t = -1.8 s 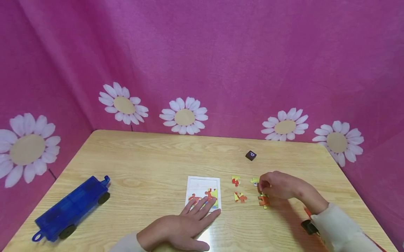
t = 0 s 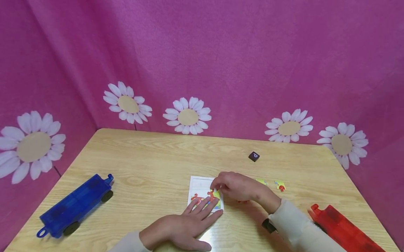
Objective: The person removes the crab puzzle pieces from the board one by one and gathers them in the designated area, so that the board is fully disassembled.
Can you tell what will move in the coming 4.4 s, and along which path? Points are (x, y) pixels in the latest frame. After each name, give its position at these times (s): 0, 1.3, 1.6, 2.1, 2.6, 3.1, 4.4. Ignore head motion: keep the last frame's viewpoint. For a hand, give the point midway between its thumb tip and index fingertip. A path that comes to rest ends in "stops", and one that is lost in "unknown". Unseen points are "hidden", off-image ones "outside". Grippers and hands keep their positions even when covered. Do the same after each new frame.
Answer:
yellow and orange puzzle piece: (214, 195) (214, 195) (215, 194) (238, 190) (273, 195) (287, 203) (287, 204)
right hand: (218, 186) (215, 186) (216, 185) (238, 182) (269, 187) (282, 194) (235, 180)

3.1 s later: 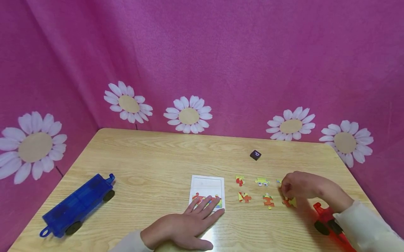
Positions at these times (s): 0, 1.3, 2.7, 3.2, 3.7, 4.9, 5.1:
crab-leg corner puzzle piece: (197, 199) (197, 199) (197, 199) (198, 200) (198, 201) (242, 209) (247, 214)
right hand: (284, 193) (236, 179) (204, 196) (205, 195) (201, 192) (242, 196) (247, 201)

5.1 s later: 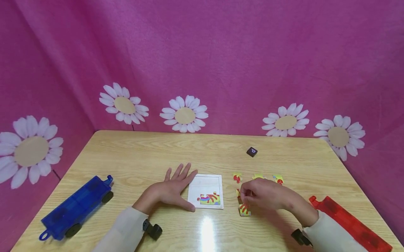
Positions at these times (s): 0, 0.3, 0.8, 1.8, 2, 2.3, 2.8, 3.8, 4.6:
rainbow-striped edge puzzle piece: (204, 200) (204, 200) (204, 200) (204, 200) (204, 200) (204, 199) (204, 199) (214, 199) (266, 212)
right hand: (244, 197) (244, 200) (240, 199) (208, 195) (209, 195) (209, 194) (209, 194) (218, 190) (264, 204)

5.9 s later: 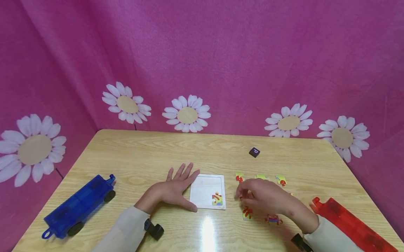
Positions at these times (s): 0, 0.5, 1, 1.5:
right hand: (239, 198) (220, 195) (220, 192) unknown

